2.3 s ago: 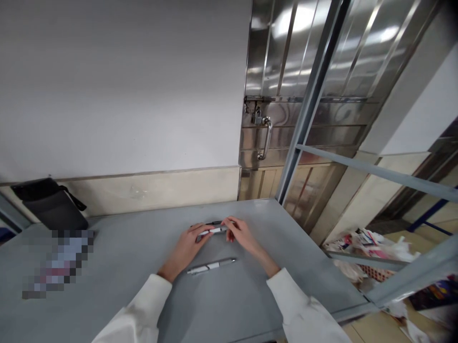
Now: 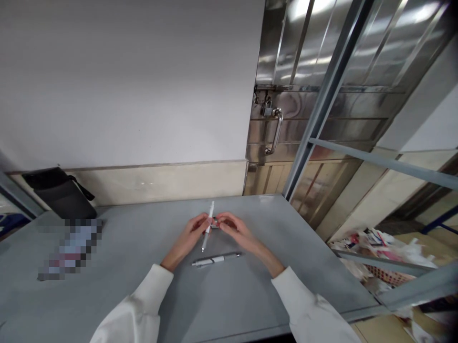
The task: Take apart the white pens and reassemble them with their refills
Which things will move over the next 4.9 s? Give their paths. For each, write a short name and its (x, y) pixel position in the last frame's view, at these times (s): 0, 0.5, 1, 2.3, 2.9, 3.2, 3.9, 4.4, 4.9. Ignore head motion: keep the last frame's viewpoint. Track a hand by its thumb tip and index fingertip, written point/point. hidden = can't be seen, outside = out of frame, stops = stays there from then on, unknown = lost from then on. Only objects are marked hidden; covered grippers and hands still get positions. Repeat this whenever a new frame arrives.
white pen with grey grip: (208, 226) (233, 217) (243, 220) (247, 218) (248, 216) (249, 216) (249, 215) (245, 215) (220, 229)
left hand: (212, 219)/(215, 226) (209, 218)/(217, 228) (210, 222)/(215, 229) (208, 221)/(213, 230) (209, 221)/(213, 230) (209, 221)/(213, 230) (210, 222)/(214, 231) (211, 222)/(216, 217) (218, 229)/(219, 227)
right hand: (220, 225)/(216, 219) (248, 202)/(243, 207) (256, 200)/(256, 208) (260, 200)/(260, 202) (261, 200)/(261, 203) (262, 200)/(261, 202) (263, 200)/(262, 201) (247, 207)/(249, 202) (224, 225)/(219, 227)

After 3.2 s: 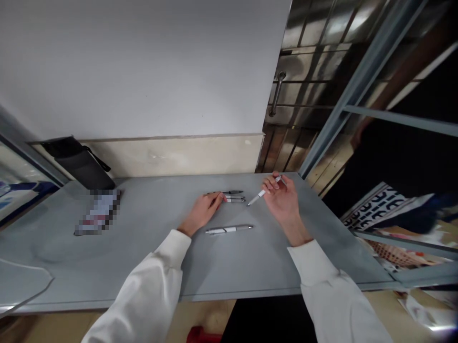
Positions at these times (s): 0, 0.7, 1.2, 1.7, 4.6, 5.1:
white pen with grey grip: (263, 191) (264, 191) (259, 190) (233, 203) (230, 228) (230, 228)
left hand: (222, 195)/(226, 203) (223, 195)/(227, 204) (225, 195)/(229, 191) (231, 202)/(233, 201) unknown
right hand: (281, 175)/(280, 177) (282, 175)/(281, 176) (264, 182)/(267, 176) (238, 198)/(232, 200) unknown

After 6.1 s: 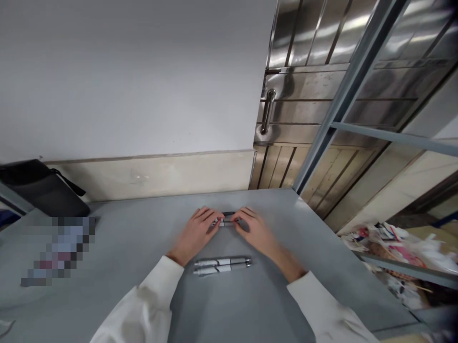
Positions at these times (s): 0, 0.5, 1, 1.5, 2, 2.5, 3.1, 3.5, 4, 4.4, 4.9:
grey pen grip tip: (232, 224) (231, 226) (238, 232) (237, 221) hidden hidden hidden hidden (238, 224) stops
left hand: (221, 223)/(226, 221) (222, 228)/(224, 227) (224, 232)/(226, 228) (223, 226)/(228, 222) (212, 226)/(223, 229) (218, 223)/(223, 227) (218, 225)/(223, 230) stops
right hand: (237, 223)/(232, 225) (236, 223)/(231, 225) (230, 234)/(230, 232) (235, 223)/(230, 223) (239, 223)/(234, 230) (234, 224)/(231, 230) (241, 223)/(235, 232) (235, 225)/(232, 232) (232, 224)/(231, 227) stops

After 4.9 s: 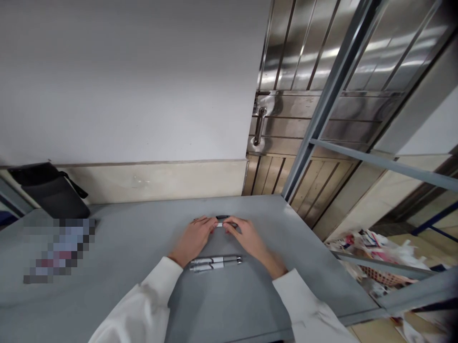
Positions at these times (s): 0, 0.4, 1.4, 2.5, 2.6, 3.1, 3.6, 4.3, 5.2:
white pen with grey grip: (219, 225) (218, 225) (212, 222) (210, 222) (210, 222) (212, 220) (211, 220) (216, 221) (210, 215)
thin black pen refill: hidden hidden (225, 220) (228, 207) (225, 207) (227, 210) (224, 210) (225, 212) (234, 208)
grey pen grip tip: (233, 226) (232, 224) hidden (247, 213) (248, 214) (247, 215) (246, 216) hidden hidden
left hand: (215, 225)/(216, 231) (213, 226)/(215, 233) (212, 221)/(219, 220) (209, 223)/(217, 219) (209, 223)/(217, 218) (211, 224)/(218, 219) (209, 224)/(215, 218) (211, 223)/(216, 223) (205, 217)/(208, 215)
right hand: (225, 225)/(222, 226) (226, 224)/(224, 225) (232, 216)/(230, 220) (240, 208)/(239, 209) (239, 209)/(238, 211) (243, 207)/(243, 221) (237, 211)/(236, 214) (240, 210)/(239, 218) (250, 205)/(250, 221)

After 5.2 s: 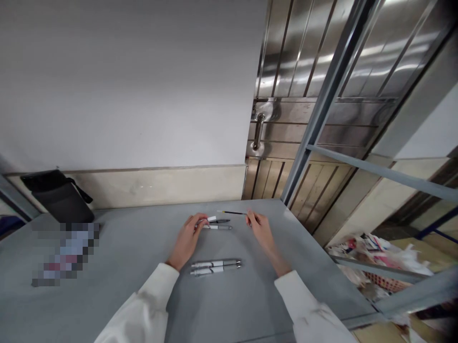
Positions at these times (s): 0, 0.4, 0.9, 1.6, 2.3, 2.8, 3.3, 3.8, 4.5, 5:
white pen with grey grip: (210, 219) (209, 219) (211, 220) (212, 223) (212, 222) (216, 225) (217, 226) (217, 227) (219, 227) (216, 223)
thin black pen refill: (233, 212) (232, 215) (230, 217) (225, 221) (225, 219) hidden hidden hidden hidden hidden
grey pen grip tip: hidden hidden hidden hidden (243, 215) (233, 222) (231, 226) (231, 224) (232, 224) (229, 228)
left hand: (206, 221)/(209, 220) (204, 220)/(207, 220) (206, 220)/(210, 221) (211, 225)/(214, 223) (210, 224)/(213, 222) (215, 227)/(218, 225) (215, 228)/(218, 224) (216, 229)/(218, 226) (218, 229)/(220, 226) (215, 223)/(212, 214)
right hand: (249, 210)/(249, 226) (248, 210)/(249, 227) (245, 212)/(247, 228) (237, 217)/(231, 223) (238, 214)/(237, 214) (229, 224)/(226, 223) (232, 219)/(227, 220) (231, 221)/(227, 221) (231, 220)/(227, 222) (229, 224)/(224, 225)

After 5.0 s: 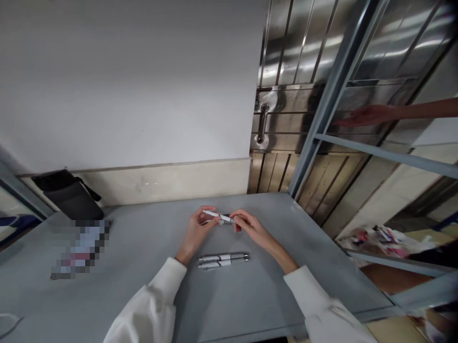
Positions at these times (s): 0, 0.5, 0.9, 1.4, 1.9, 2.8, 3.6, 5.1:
white pen with grey grip: (222, 217) (216, 222) (234, 213) (239, 215) (239, 214) (242, 213) (243, 213) (239, 210)
grey pen grip tip: (235, 222) (210, 237) (227, 225) (230, 224) (231, 224) (234, 221) (234, 222) (239, 225)
left hand: (220, 217)/(217, 209) (220, 216)/(223, 211) (211, 211)/(217, 214) (210, 212)/(218, 216) (211, 213)/(218, 217) (212, 214)/(219, 218) (212, 214)/(220, 218) (215, 215)/(220, 211)
right hand: (235, 218)/(230, 220) (221, 206)/(217, 209) (241, 197)/(238, 199) (251, 196)/(254, 205) (251, 194)/(249, 201) (254, 194)/(254, 199) (255, 194)/(255, 199) (239, 199)/(238, 195)

